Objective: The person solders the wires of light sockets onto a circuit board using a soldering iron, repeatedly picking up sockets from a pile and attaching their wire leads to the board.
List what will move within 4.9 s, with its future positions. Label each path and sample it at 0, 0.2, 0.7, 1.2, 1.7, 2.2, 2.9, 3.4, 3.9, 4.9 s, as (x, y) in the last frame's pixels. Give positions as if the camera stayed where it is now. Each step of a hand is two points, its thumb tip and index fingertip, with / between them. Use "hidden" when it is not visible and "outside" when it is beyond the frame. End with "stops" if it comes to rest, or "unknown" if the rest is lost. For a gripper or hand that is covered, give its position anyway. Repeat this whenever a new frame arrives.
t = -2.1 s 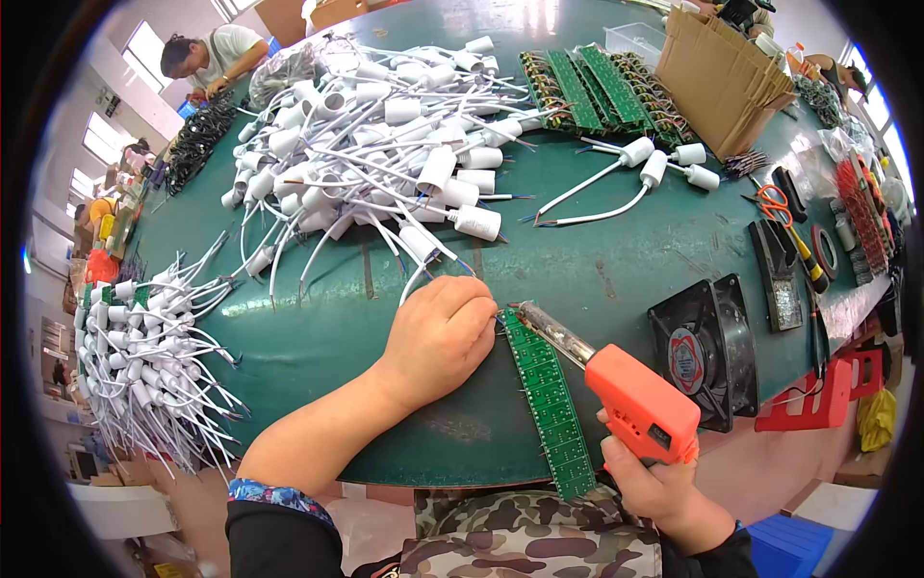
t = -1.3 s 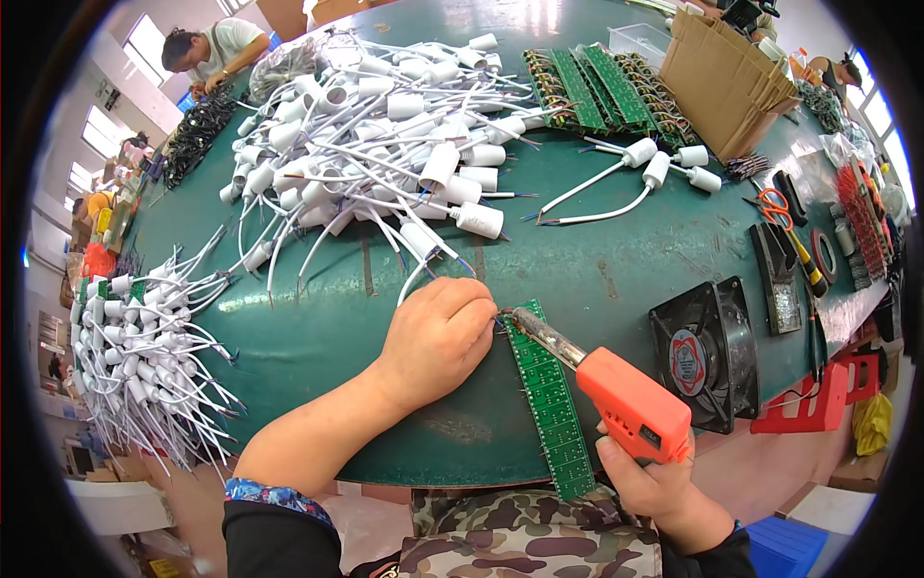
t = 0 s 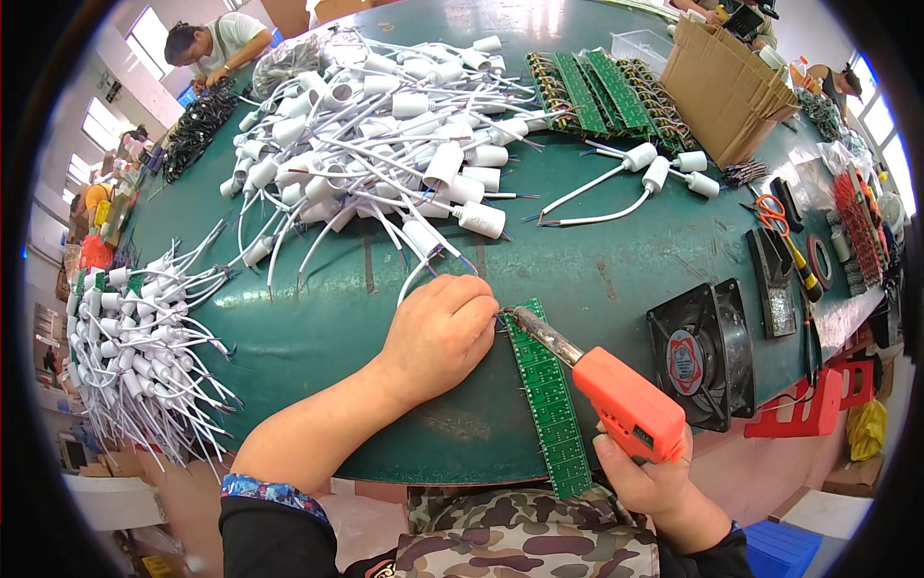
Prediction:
orange soldering gun: (616, 393) (618, 393) (639, 397) (636, 401) (629, 407) (631, 405) (615, 398) (610, 395) (610, 398) (656, 425)
white light socket with wire: (407, 286) (406, 286) (406, 288) (412, 280) (414, 276) (416, 278) (405, 287) (401, 287) (400, 290) (460, 332)
left hand: (486, 320)/(491, 311) (486, 320)/(491, 310) (487, 320)/(491, 310) (482, 324)/(489, 313) (482, 329)/(490, 317) (487, 324)/(488, 317) (480, 320)/(486, 315) (480, 322)/(486, 317) (481, 324)/(488, 319) (451, 354)/(460, 307)
right hand: (593, 443)/(621, 391) (595, 448)/(621, 396) (618, 449)/(633, 401) (604, 452)/(637, 403) (602, 460)/(633, 403) (600, 458)/(630, 405) (594, 446)/(622, 392) (590, 444)/(617, 390) (591, 447)/(613, 394) (628, 475)/(643, 433)

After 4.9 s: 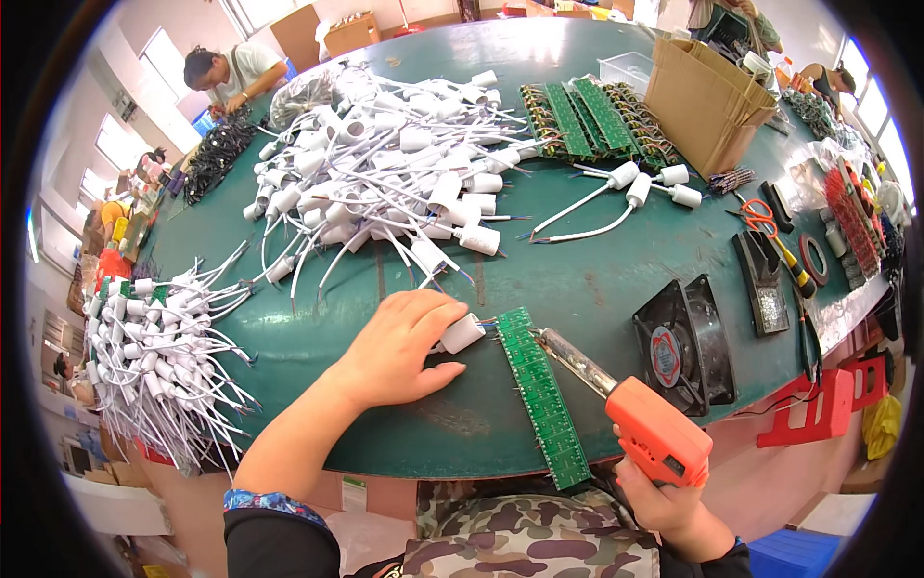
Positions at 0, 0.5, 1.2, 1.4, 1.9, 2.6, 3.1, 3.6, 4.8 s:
orange soldering gun: (644, 419) (649, 432) (656, 428) (673, 427) (668, 421) (632, 431) (622, 416) (598, 414) (611, 412)
white light socket with wire: (459, 335) (460, 348) (383, 303) stops
white light socket with wire: hidden hidden hidden hidden (404, 290) (440, 372) (449, 353) stops
left hand: (453, 359)/(461, 316) (430, 382)/(429, 370) (404, 226)/(421, 206) (446, 194)/(467, 181) (399, 295)/(414, 250) (454, 371)/(450, 362) (467, 360)/(470, 356) (465, 365)/(468, 361) (463, 368)/(468, 361)
right hand: (620, 468)/(631, 426) (629, 474)/(638, 434) (632, 476)/(636, 438) (640, 476)/(651, 430) (641, 470)/(657, 418) (605, 481)/(616, 431) (603, 468)/(606, 420) (588, 457)/(591, 420) (596, 456)/(597, 423)

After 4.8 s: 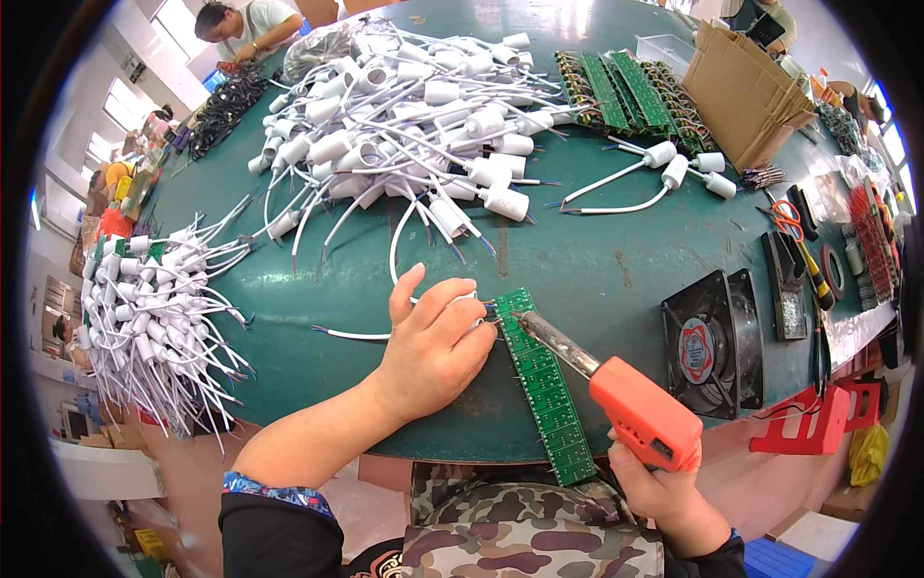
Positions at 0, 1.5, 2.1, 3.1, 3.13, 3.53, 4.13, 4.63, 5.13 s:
orange soldering gun: (632, 403) (619, 404) hidden (657, 418) (659, 419) (674, 433) (711, 434) (710, 442) (656, 443)
white light socket with wire: (468, 324) (467, 322) (467, 323) (460, 329) (460, 328) (469, 329) (512, 288) stops
left hand: (476, 342)/(484, 335) (486, 334)/(487, 329) (486, 335)/(487, 331) (470, 343)/(477, 322) (460, 346)/(467, 322) (441, 344)/(465, 316) (481, 219)/(508, 197) (529, 153)/(583, 121) (474, 351)/(488, 338)

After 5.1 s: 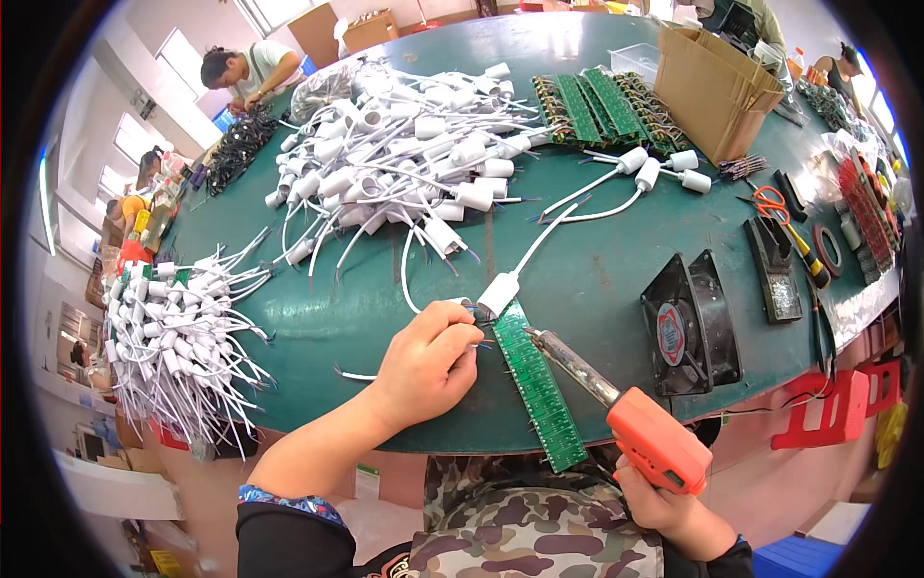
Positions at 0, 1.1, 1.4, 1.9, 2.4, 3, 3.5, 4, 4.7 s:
orange soldering gun: (645, 431) (610, 409) (608, 409) (621, 413) (629, 412) (622, 413) (607, 412) (606, 415) (652, 412)
right hand: (612, 475)/(618, 460) (591, 451)/(608, 405) (591, 451)/(609, 404) (598, 457)/(608, 421) (602, 457)/(612, 424) (599, 457)/(616, 411) (592, 452)/(611, 407) (594, 454)/(613, 406) (639, 450)/(639, 418)

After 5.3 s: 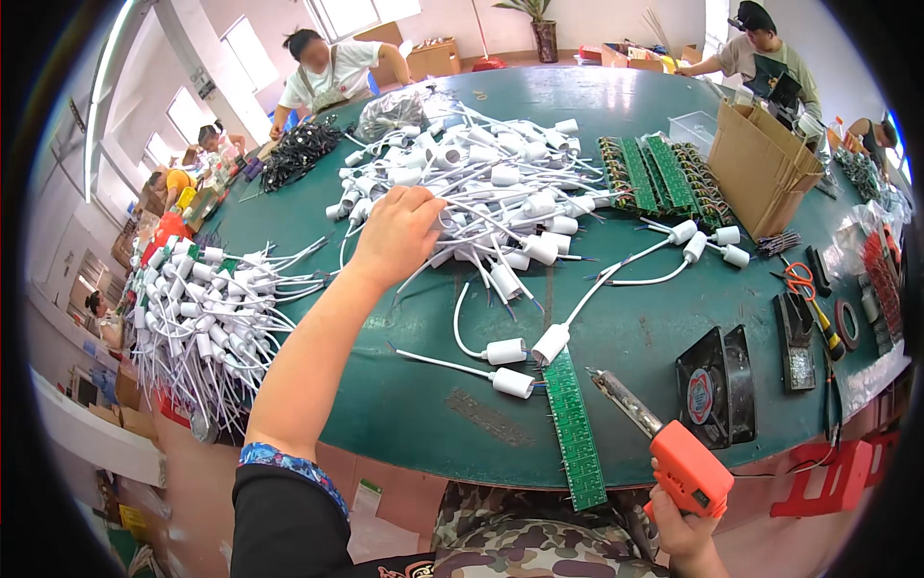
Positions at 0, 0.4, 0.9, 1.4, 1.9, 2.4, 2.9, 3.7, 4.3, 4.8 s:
orange soldering gun: (681, 460) (687, 461) (685, 472) (678, 477) (673, 475) (660, 475) (655, 475) (643, 472) (641, 474) (649, 477)
white light socket with wire: hidden hidden (506, 404) (510, 402) (515, 396) (517, 396) (447, 392) stops
left hand: (435, 232)/(445, 202) (432, 238)/(439, 224) (505, 412)/(534, 391) (525, 416)/(535, 406) (529, 410)/(540, 401) (528, 406)/(542, 396) (530, 404)/(541, 397) (527, 410)/(538, 402) stops
right hand: (660, 495)/(671, 462) (664, 497)/(677, 465) (656, 511)/(666, 477) (644, 514)/(653, 504) (639, 513)/(654, 491) (628, 517)/(659, 473) (623, 518)/(651, 473) (620, 510)/(648, 469) (621, 507)/(648, 465) (624, 513)/(648, 474)

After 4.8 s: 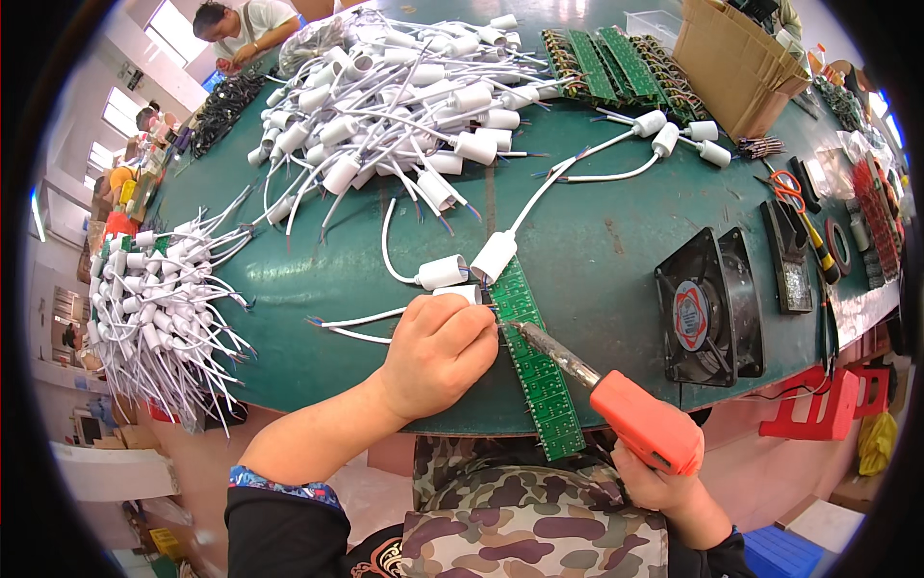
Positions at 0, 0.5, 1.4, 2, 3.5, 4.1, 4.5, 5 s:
orange soldering gun: (632, 413) (625, 415) (626, 412) (658, 420) (720, 421) (717, 431) (684, 447) (644, 440)
white light socket with wire: (380, 340) (380, 339) (382, 333) (381, 334) (528, 302) stops
left hand: (480, 343)/(489, 335) (482, 344)/(488, 336) (482, 352)/(491, 337) (481, 351)/(488, 337) (470, 208)/(488, 191) (502, 140)/(532, 119) (486, 369)/(491, 358) (482, 359)/(497, 346)
right hand: (608, 455)/(631, 412) (602, 457)/(630, 413) (604, 453)/(633, 408) (624, 463)/(634, 439) (684, 463)/(699, 422) (676, 475)/(689, 426) (640, 483)/(644, 470) (619, 473)/(637, 442)

